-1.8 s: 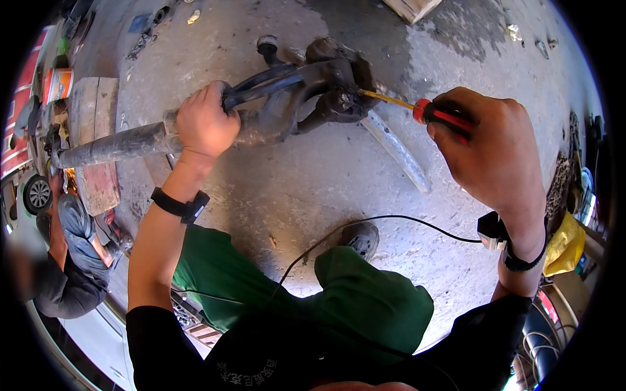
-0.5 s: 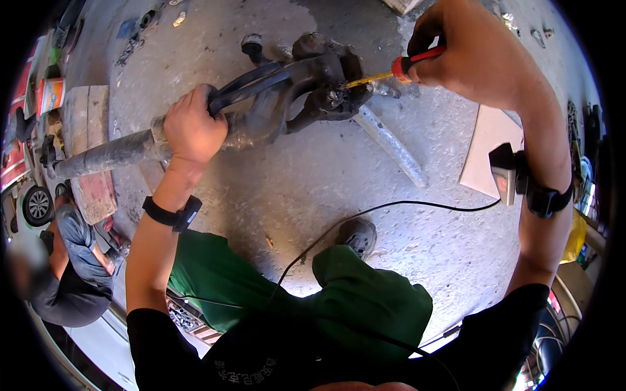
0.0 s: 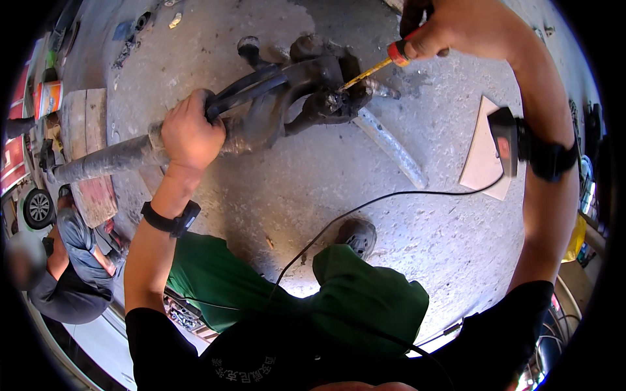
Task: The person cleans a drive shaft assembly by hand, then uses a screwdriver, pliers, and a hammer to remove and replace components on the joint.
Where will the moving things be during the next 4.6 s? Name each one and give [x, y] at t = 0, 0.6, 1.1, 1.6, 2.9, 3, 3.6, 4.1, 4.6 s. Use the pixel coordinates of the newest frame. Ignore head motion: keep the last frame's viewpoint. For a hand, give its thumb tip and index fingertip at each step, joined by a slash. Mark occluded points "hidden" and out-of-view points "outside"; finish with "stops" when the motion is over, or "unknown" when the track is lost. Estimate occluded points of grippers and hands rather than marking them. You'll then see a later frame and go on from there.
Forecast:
red-handled screwdriver: [397, 54] [427, 91] [423, 146] [447, 131] stops
large black pliers: [262, 80] [264, 79] [268, 87] [267, 79] [392, 130] [383, 123] [380, 122] [381, 120] [376, 117]
left hand: [209, 112]/[209, 100] [208, 112]/[206, 101] [210, 116]/[208, 94] [218, 114]/[212, 92] [244, 105]/[236, 88] [241, 102]/[231, 91] [245, 102]/[233, 103] [242, 107]/[231, 103] [239, 109]/[230, 104]
right hand: [412, 57]/[423, 44] [444, 105]/[442, 86] [425, 159]/[435, 151] [310, 163]/[306, 131] [386, 152]/[386, 156] [386, 149]/[390, 150] [379, 145]/[388, 146] [385, 147]/[387, 135] [380, 144]/[381, 123]

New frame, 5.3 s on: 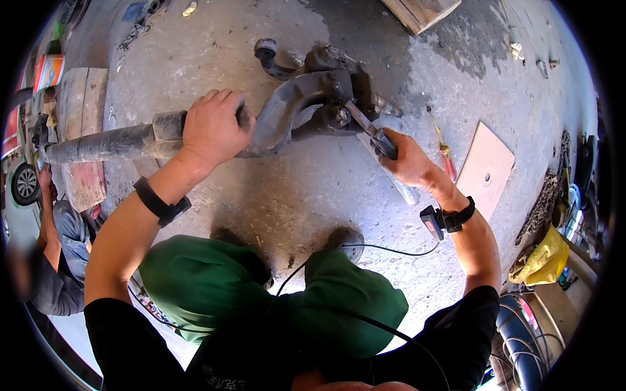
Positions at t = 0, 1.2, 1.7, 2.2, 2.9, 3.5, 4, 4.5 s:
large black pliers: [376, 135] [377, 129] [376, 128] [391, 123] [394, 119] [388, 111] [413, 104] [399, 110]
right hand: [384, 157]/[379, 142] [380, 159]/[381, 147] [377, 156]/[380, 144] [394, 163]/[393, 139] [415, 145]/[422, 146] [403, 129]/[414, 134] [407, 138]/[416, 121] [402, 129]/[401, 108]

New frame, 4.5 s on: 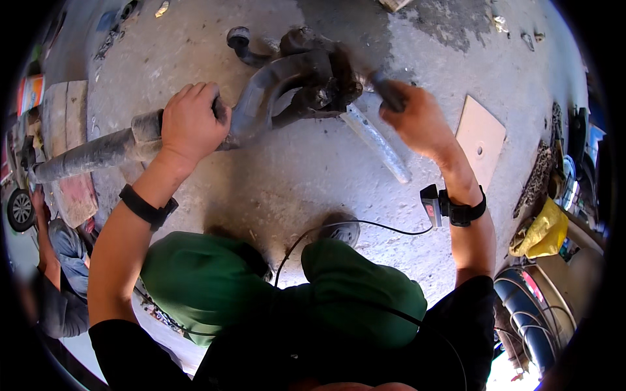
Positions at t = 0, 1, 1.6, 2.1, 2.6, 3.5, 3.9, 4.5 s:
large black pliers: [383, 88] [369, 103] [358, 118] [357, 115] [355, 116] [387, 87] [383, 79] [374, 90]
right hand: [388, 107]/[386, 85] [381, 128]/[376, 116] [361, 144]/[368, 139] [360, 147]/[362, 143] [358, 147]/[359, 140] [397, 107]/[391, 87] [392, 106]/[384, 90] [392, 102]/[385, 89]

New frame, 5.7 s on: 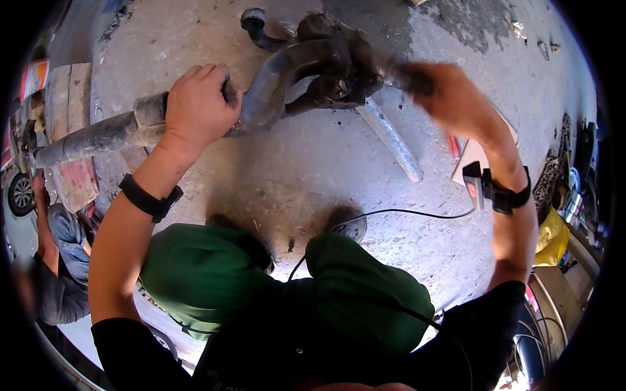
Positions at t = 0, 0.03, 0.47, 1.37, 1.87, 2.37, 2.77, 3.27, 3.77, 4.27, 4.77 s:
large black pliers: [399, 74] [384, 89] [392, 79] [389, 72] [412, 76] [359, 130] [312, 139] [319, 140] [324, 138] [316, 140] [396, 108]
left hand: [230, 85]/[223, 82] [228, 85]/[221, 82] [228, 85]/[220, 82] [229, 86]/[221, 82] [229, 87]/[222, 83] [236, 90]/[229, 84] [241, 89]/[232, 84] stops
right hand: [421, 74]/[413, 56] [416, 83]/[406, 65] [410, 100]/[401, 91] [415, 90]/[410, 81] [409, 114]/[393, 95] [338, 194]/[320, 170] [283, 208]/[261, 167] [298, 209]/[270, 169] [306, 189]/[277, 167] [293, 172]/[273, 165] [404, 139]/[412, 104]

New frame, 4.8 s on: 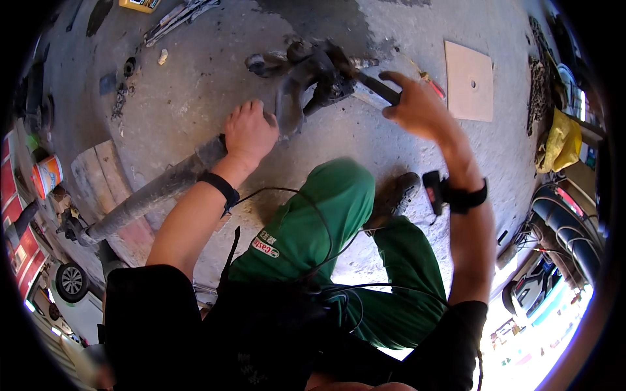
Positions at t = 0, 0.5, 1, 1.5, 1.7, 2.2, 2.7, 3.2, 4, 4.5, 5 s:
large black pliers: [377, 87] [383, 34] [371, 64] [367, 72] [372, 71] [388, 82] [403, 54] [414, 46] [427, 54] [406, 71] [385, 69]
left hand: [268, 115]/[259, 111] [271, 116]/[262, 112] [271, 116]/[262, 113] [271, 118]/[263, 114] [276, 116]/[266, 112] [289, 120]/[278, 109] [290, 117]/[281, 105] [290, 117]/[280, 106] [288, 116]/[278, 107] [279, 115]/[269, 112] [271, 119]/[261, 114]
right hand: [390, 106]/[387, 79] [394, 60]/[380, 34] [394, 84]/[376, 64] [399, 77]/[379, 59] [396, 83]/[379, 64] [419, 91]/[403, 73] [419, 83]/[406, 58] [423, 76]/[419, 64] [421, 80]/[426, 88] [408, 102]/[414, 103] [398, 85]/[394, 77]

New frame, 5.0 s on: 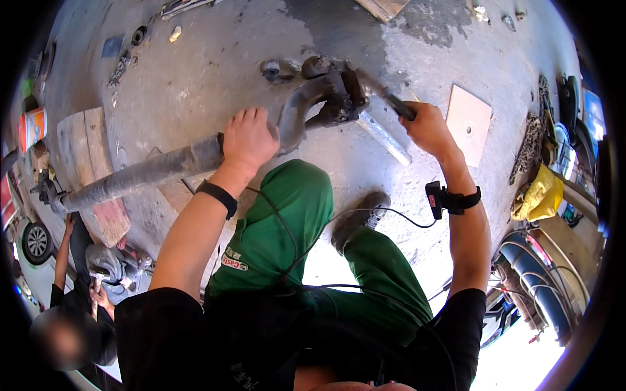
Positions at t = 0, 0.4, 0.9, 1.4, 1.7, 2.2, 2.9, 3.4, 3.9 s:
large black pliers: [394, 102] [373, 118] [371, 137] [346, 148] [345, 148] [343, 147] [354, 155] [388, 108] [396, 100]
right hand: [403, 120]/[400, 112] [399, 128]/[393, 121] [372, 170]/[364, 165] [344, 183]/[330, 176] [344, 182]/[329, 176] [350, 170]/[322, 166] [345, 171]/[347, 173] [407, 119]/[401, 95] [401, 121]/[391, 98]

